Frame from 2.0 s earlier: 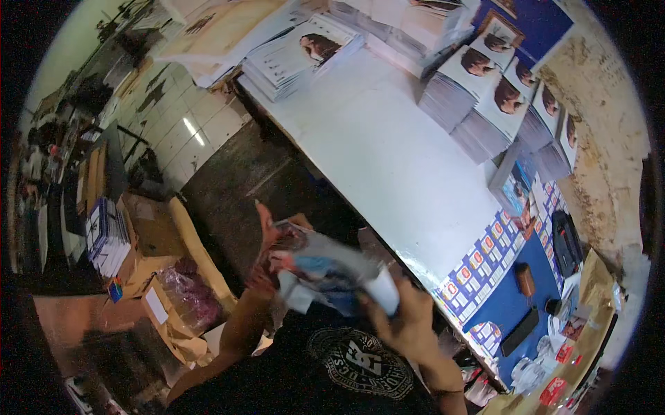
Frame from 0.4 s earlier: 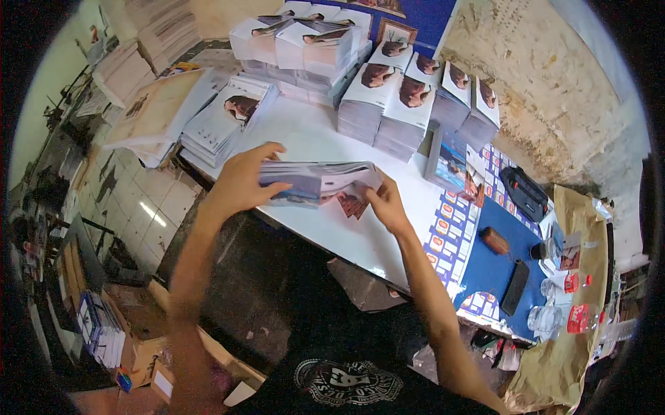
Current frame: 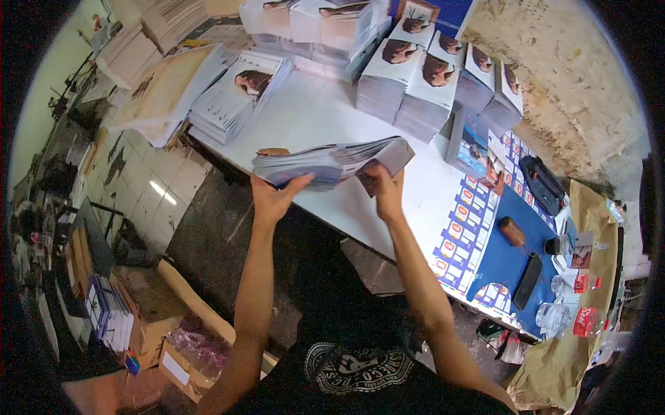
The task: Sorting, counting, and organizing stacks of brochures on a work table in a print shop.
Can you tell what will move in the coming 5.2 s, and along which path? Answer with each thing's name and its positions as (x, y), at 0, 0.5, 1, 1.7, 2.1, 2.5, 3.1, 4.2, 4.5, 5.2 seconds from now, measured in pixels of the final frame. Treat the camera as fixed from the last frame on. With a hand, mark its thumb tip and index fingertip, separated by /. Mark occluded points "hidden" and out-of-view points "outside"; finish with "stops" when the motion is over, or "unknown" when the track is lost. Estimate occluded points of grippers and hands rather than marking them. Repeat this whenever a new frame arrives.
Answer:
stack of unfolded blue brochures: (335, 166) (347, 174) (349, 195) (359, 179) (365, 182) (373, 175) (328, 170) (296, 216) (328, 161) (352, 185)
left hand: (308, 174)/(284, 152) (324, 180)/(298, 154) (331, 210)/(293, 172) (331, 196)/(299, 147) (341, 193)/(322, 152) (331, 190)/(317, 174) (264, 174)/(259, 167) (279, 213)/(278, 206) (294, 164)/(282, 143) (316, 188)/(304, 165)
right hand: (371, 166)/(368, 157) (385, 172)/(379, 169) (394, 194)/(391, 171) (434, 183)/(413, 171) (432, 183)/(408, 167) (448, 184)/(418, 154) (386, 154)/(415, 139) (309, 213)/(315, 170) (373, 150)/(370, 140) (395, 185)/(393, 170)

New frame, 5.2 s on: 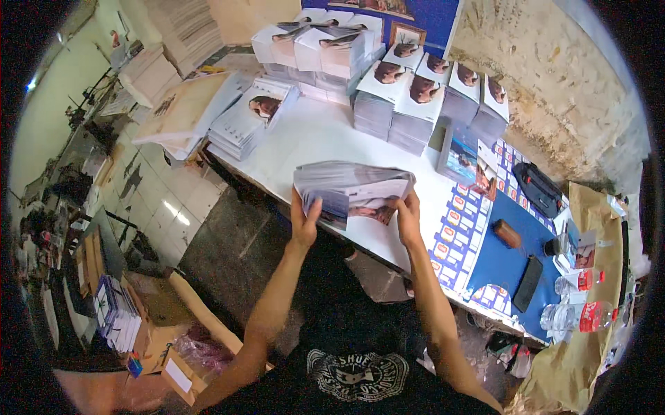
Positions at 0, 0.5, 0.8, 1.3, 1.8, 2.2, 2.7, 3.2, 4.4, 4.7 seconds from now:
stack of unfolded blue brochures: (351, 193) (362, 192) (365, 188) (373, 202) (384, 205) (385, 210) (386, 205) (475, 153) (463, 171) (435, 194)
stack of unfolded blue brochures: (470, 162) (470, 162) (470, 162) (470, 162) (470, 162) (470, 162) (470, 162) hidden (458, 181) (431, 201)
left hand: (318, 194)/(309, 175) (330, 207)/(315, 189) (331, 177)/(322, 169) (354, 191)/(330, 188) (354, 212)/(345, 189) (358, 212)/(352, 195) (361, 193)/(354, 184) (469, 131)/(446, 123) (463, 148)/(456, 141) (413, 195)/(406, 158)
right hand: (390, 192)/(388, 179) (392, 205)/(389, 196) (394, 189)/(394, 190) (401, 202)/(399, 202) (410, 209)/(416, 195) (405, 219)/(414, 205) (422, 205)/(423, 204) (495, 155)/(496, 158) (488, 164)/(494, 163) (468, 199)/(469, 191)

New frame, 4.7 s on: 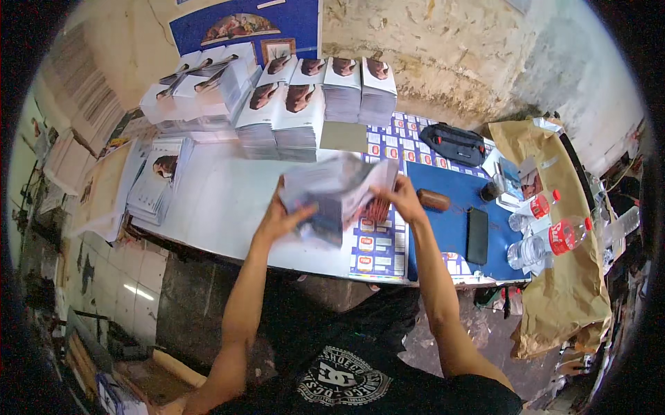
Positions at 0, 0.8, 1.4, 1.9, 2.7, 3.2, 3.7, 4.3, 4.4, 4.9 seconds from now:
stack of unfolded blue brochures: (338, 195) (380, 142) (370, 148) stops
stack of unfolded blue brochures: (338, 202) (379, 152) (365, 160) stops
thin batch of brochures: hidden hidden (373, 128) (367, 235) (351, 237) (343, 241) (341, 231) (346, 217) (339, 225) (337, 226)
left hand: (313, 205)/(297, 172) (355, 128)/(331, 129) (347, 108)/(336, 113) (331, 233)/(318, 214) (343, 260)/(337, 230) (321, 256)/(307, 237) (327, 232)/(322, 229) (328, 219)/(323, 215) (328, 223)/(319, 219) (325, 227)/(318, 224)
right hand: (373, 187)/(374, 178) (395, 139)/(396, 147) (391, 133)/(421, 127) (386, 233)/(386, 232) (358, 235)/(365, 210) (339, 244)/(352, 217) (348, 232)/(365, 202) (355, 219)/(368, 189) (350, 221)/(359, 196) (345, 228)/(354, 202)

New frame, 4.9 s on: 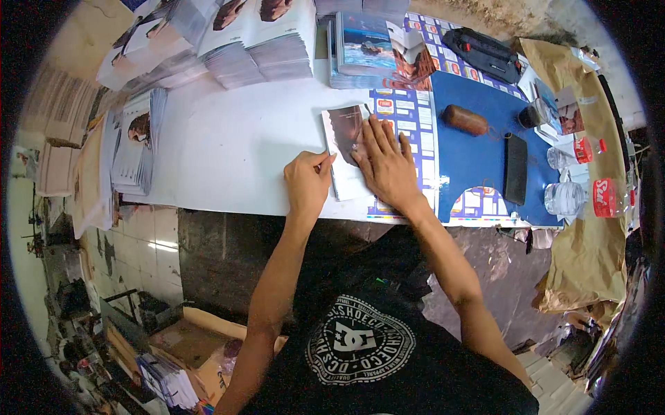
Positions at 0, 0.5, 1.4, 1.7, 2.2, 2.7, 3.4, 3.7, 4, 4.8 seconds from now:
brown wooden block: (465, 120) (465, 120) (465, 120) (465, 120) (465, 120) (436, 122) (368, 142) (363, 103) (367, 115) (354, 108)
left hand: (334, 154)/(325, 151) (333, 156)/(327, 151) (328, 162)/(336, 140) (335, 179)/(336, 143) (330, 181)/(331, 141) (341, 178)/(340, 139) (339, 182)/(336, 143) (338, 182)/(335, 142) stops
right hand: (359, 153)/(368, 120) (345, 163)/(369, 121) (342, 162)/(366, 122) (341, 163)/(362, 127) (383, 129)/(412, 100) (417, 121)/(438, 111) (351, 149)/(371, 124) (346, 108)/(362, 87) (351, 119)/(367, 98) (337, 115)/(352, 92)

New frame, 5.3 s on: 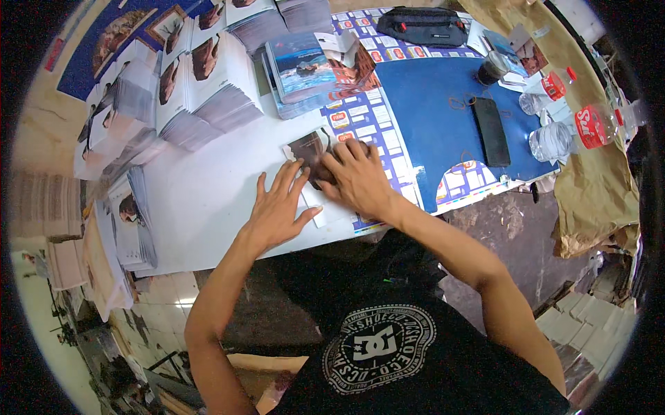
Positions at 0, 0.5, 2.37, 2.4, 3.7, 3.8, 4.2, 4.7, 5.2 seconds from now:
thin batch of brochures: (320, 174) (322, 173) (323, 175) (323, 175) (312, 239) (310, 240) (329, 259) (324, 265) (321, 261)
brown wooden block: (332, 171) (366, 199) (433, 122) stops
left hand: (317, 207)/(303, 170) (331, 206)/(330, 170) (304, 168)/(299, 163) (304, 169)/(299, 163) (278, 213)/(294, 213) (277, 215)/(292, 216) (319, 236)/(300, 238) (278, 228)/(281, 236) (284, 222)/(281, 233)
right hand: (323, 181)/(328, 156) (361, 198)/(366, 180) (340, 183)/(356, 152) (340, 182)/(355, 151) (330, 244)/(329, 244) (329, 246)/(327, 245) (324, 236)/(329, 232) (318, 244)/(326, 242) (318, 246)/(328, 239)

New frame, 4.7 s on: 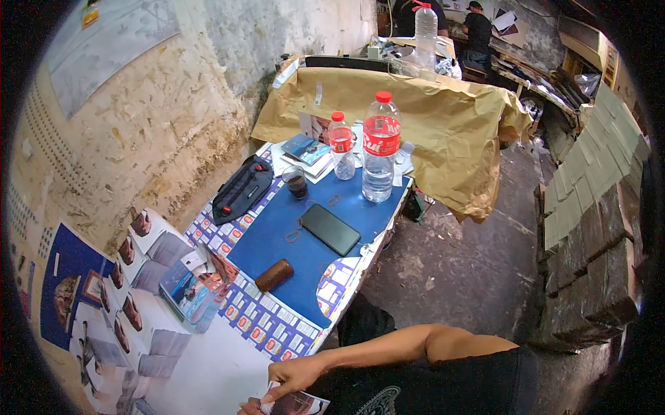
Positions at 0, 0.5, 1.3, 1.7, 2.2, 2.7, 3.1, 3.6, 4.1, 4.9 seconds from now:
thin batch of brochures: (294, 405) (291, 404) (280, 410) (281, 411) (285, 410) (287, 412) (290, 412) outside (249, 405) (252, 402)
left hand: (246, 400)/(258, 403) (249, 395)/(257, 401) (238, 406)/(251, 411) (242, 405)/(254, 407) outside outside outside outside/(243, 407) outside/(235, 398) (226, 414)/(243, 403)
right hand: (270, 396)/(281, 391) (272, 397)/(281, 389) (272, 410)/(288, 399) (273, 413)/(289, 404) (264, 401)/(290, 393) (265, 404)/(292, 395) (266, 402)/(288, 393) (265, 411)/(271, 412) (247, 394)/(253, 399) (235, 376)/(247, 388)

